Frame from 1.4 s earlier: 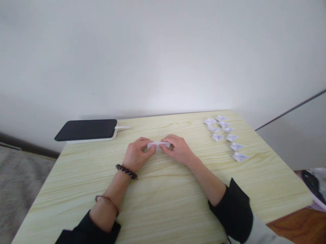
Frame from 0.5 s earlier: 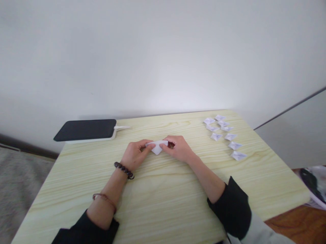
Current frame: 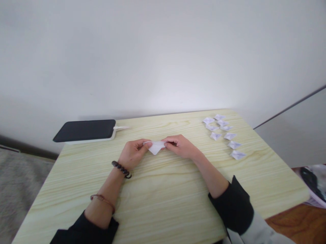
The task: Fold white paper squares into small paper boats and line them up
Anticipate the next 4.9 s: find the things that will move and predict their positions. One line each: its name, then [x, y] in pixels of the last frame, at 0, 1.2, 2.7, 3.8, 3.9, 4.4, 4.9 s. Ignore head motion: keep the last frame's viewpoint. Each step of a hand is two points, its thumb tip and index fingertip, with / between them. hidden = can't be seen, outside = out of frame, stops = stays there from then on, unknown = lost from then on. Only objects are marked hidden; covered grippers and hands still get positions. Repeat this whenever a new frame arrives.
folded white paper: [155, 146] [158, 140] stops
left hand: [153, 143]/[154, 146] [149, 143]/[153, 143] [150, 143]/[152, 142] [149, 143]/[149, 139] [149, 143]/[148, 139] [149, 143]/[149, 139] [150, 143]/[152, 142]
right hand: [165, 145]/[159, 148] [167, 141]/[162, 142] [163, 140]/[160, 139] [170, 143]/[159, 147] [172, 144]/[161, 147] [179, 144]/[166, 145] [175, 144]/[163, 142]

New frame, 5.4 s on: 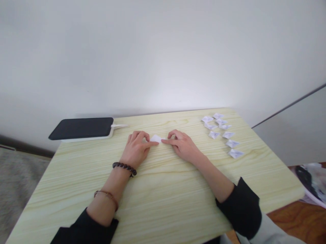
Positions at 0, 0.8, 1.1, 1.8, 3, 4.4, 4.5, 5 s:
left hand: [149, 144]/[158, 145] [143, 146]/[151, 147] [142, 145]/[150, 145] [143, 140]/[148, 138] [158, 140]/[158, 139] [159, 140]/[161, 139] [157, 139]/[161, 137] [157, 139]/[160, 135]
right hand: [172, 143]/[161, 143] [172, 142]/[161, 142] [172, 142]/[161, 142] [166, 143]/[162, 143] [166, 139]/[164, 140] [166, 138]/[163, 139] [167, 137]/[163, 139] [167, 137]/[164, 136]

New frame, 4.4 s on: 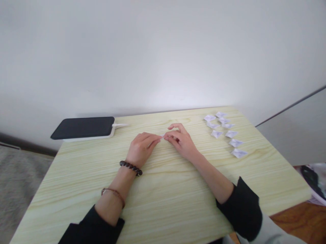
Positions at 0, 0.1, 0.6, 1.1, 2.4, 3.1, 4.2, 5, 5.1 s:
folded white paper: [159, 138] [161, 137] [160, 137] [157, 145] [158, 148] [162, 137] stops
left hand: [159, 140]/[162, 139] [157, 139]/[161, 137] [158, 139]/[161, 134] [162, 141]/[162, 142] [162, 143]/[162, 146] [161, 140]/[159, 133] [159, 139]/[156, 137] [159, 139]/[158, 138] [160, 139]/[158, 139]
right hand: [166, 137]/[163, 138] [167, 136]/[164, 138] [167, 137]/[164, 136] [165, 140]/[163, 142] [166, 145]/[165, 149] [172, 135]/[171, 140] [166, 142]/[165, 141] stops

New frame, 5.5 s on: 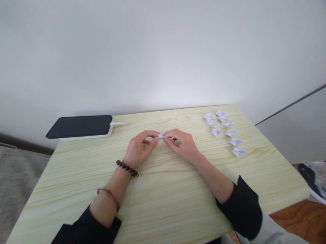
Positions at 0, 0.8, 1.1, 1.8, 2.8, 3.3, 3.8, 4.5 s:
left hand: [158, 139]/[160, 137] [161, 143]/[161, 140] [158, 139]/[159, 140] [158, 141]/[158, 142] [159, 141]/[157, 141] [160, 142]/[161, 145] [159, 142]/[159, 146] [158, 139]/[157, 140]

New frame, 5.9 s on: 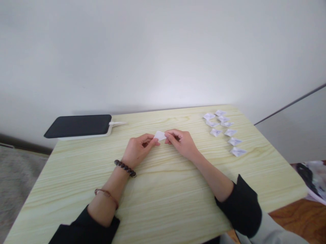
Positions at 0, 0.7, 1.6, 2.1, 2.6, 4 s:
left hand: [158, 140]/[158, 140] [160, 143]/[157, 130] [162, 143]/[161, 133] [160, 145]/[164, 134] [161, 145]/[164, 136] [159, 142]/[161, 143]
right hand: [166, 135]/[163, 138] [163, 141]/[163, 142] [167, 138]/[168, 142] [166, 138]/[165, 140] [165, 142]/[168, 145] [166, 137]/[164, 136]

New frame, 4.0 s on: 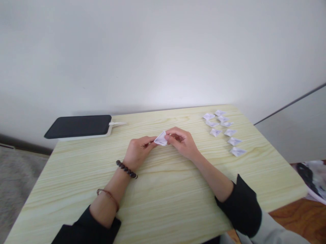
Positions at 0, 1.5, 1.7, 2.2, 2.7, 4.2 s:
left hand: [159, 142]/[161, 143] [161, 139]/[161, 137] [162, 138]/[162, 143] [161, 138]/[160, 143] [162, 140]/[163, 149] [160, 141]/[163, 149]
right hand: [165, 137]/[164, 137] [163, 142]/[164, 141] [163, 142]/[163, 141] [164, 141]/[161, 142] stops

